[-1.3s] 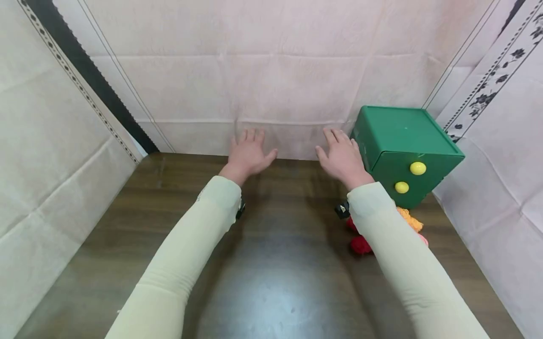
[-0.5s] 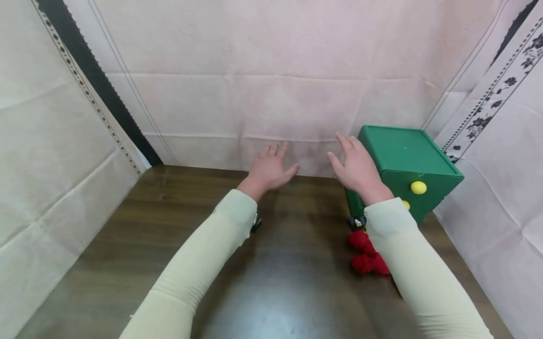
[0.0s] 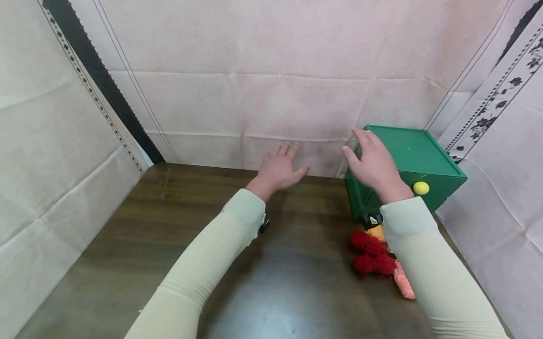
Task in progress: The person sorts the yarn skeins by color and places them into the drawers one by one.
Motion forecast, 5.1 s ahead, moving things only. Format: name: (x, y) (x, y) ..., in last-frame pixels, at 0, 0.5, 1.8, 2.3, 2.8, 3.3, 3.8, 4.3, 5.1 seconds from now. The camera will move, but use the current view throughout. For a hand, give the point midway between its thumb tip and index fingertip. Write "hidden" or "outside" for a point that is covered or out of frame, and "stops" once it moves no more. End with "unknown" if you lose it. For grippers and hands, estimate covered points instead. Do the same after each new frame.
left hand: (302, 154) (313, 160) unknown
right hand: (346, 137) (362, 135) (409, 145) unknown

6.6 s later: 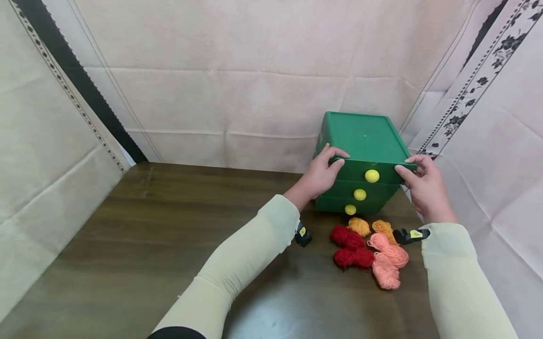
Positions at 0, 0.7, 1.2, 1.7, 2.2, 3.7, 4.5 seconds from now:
green plastic drawer cabinet: (361, 162) (341, 159) (327, 160) (312, 159) (299, 160) (284, 163) (284, 162)
green drawer with yellow knob: (371, 173) (348, 169) (332, 168) (316, 167) (302, 167) (286, 169) (285, 169)
left hand: (344, 159) (321, 155) (303, 153) (285, 151) (271, 151) (255, 155) (258, 132)
right hand: (399, 165) (377, 161) (360, 159) (345, 157) (331, 156) (315, 159) (316, 160)

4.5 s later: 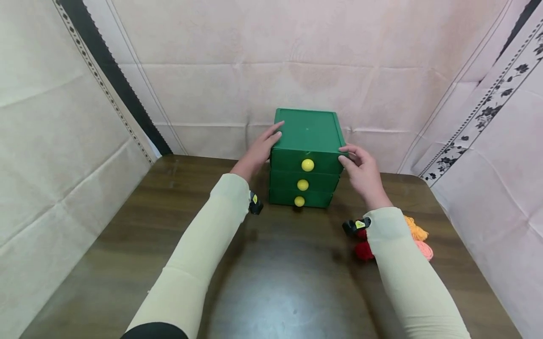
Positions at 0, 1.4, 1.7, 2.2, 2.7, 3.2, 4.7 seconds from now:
right hand: (338, 153) (340, 158) (328, 160) (311, 163) (302, 165) (299, 165) (300, 173)

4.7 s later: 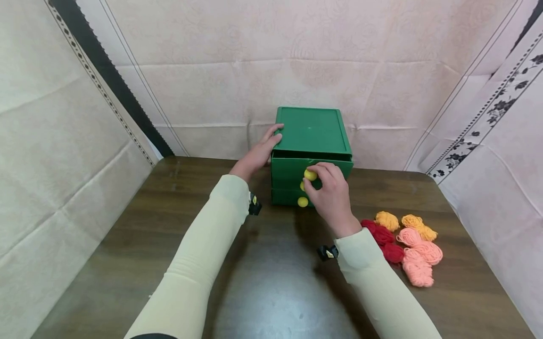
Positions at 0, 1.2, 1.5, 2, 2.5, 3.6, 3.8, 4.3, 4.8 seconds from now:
right hand: (304, 174) (303, 178) (303, 179) (307, 181) (308, 184) (309, 192) (313, 193) (323, 201) (335, 208)

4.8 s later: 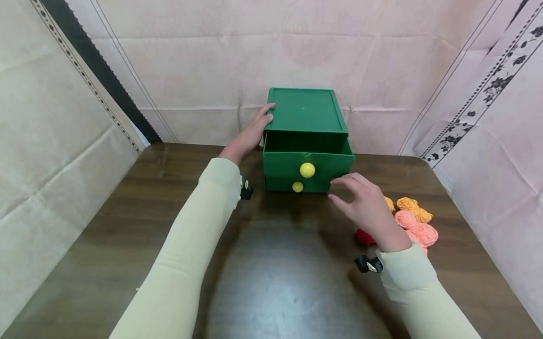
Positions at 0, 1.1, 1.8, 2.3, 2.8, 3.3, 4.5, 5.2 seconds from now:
red yarn skein: (374, 218) (374, 218) (374, 218) (358, 209) (358, 209) (357, 210) (356, 185) (357, 175)
right hand: (329, 190) (349, 202) (355, 207) (356, 210) (357, 210) (356, 208) (362, 181) (364, 168)

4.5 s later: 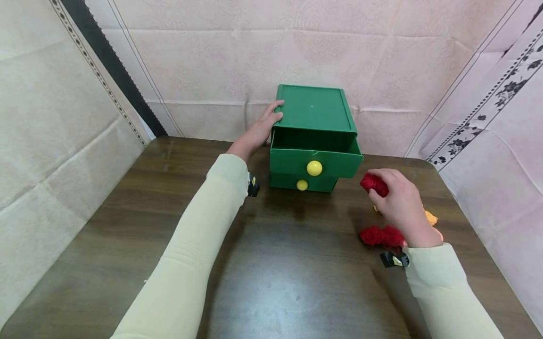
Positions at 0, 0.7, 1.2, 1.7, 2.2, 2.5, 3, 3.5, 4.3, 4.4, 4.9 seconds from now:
red yarn skein: (376, 186) (380, 174) (383, 165) (383, 158) (382, 151) (381, 148) (372, 143) (362, 138) (349, 135) (347, 135) (342, 139)
right hand: (369, 181) (373, 169) (376, 159) (377, 152) (374, 147) (374, 143) (366, 139) (355, 135) (342, 134) (340, 135) (335, 138)

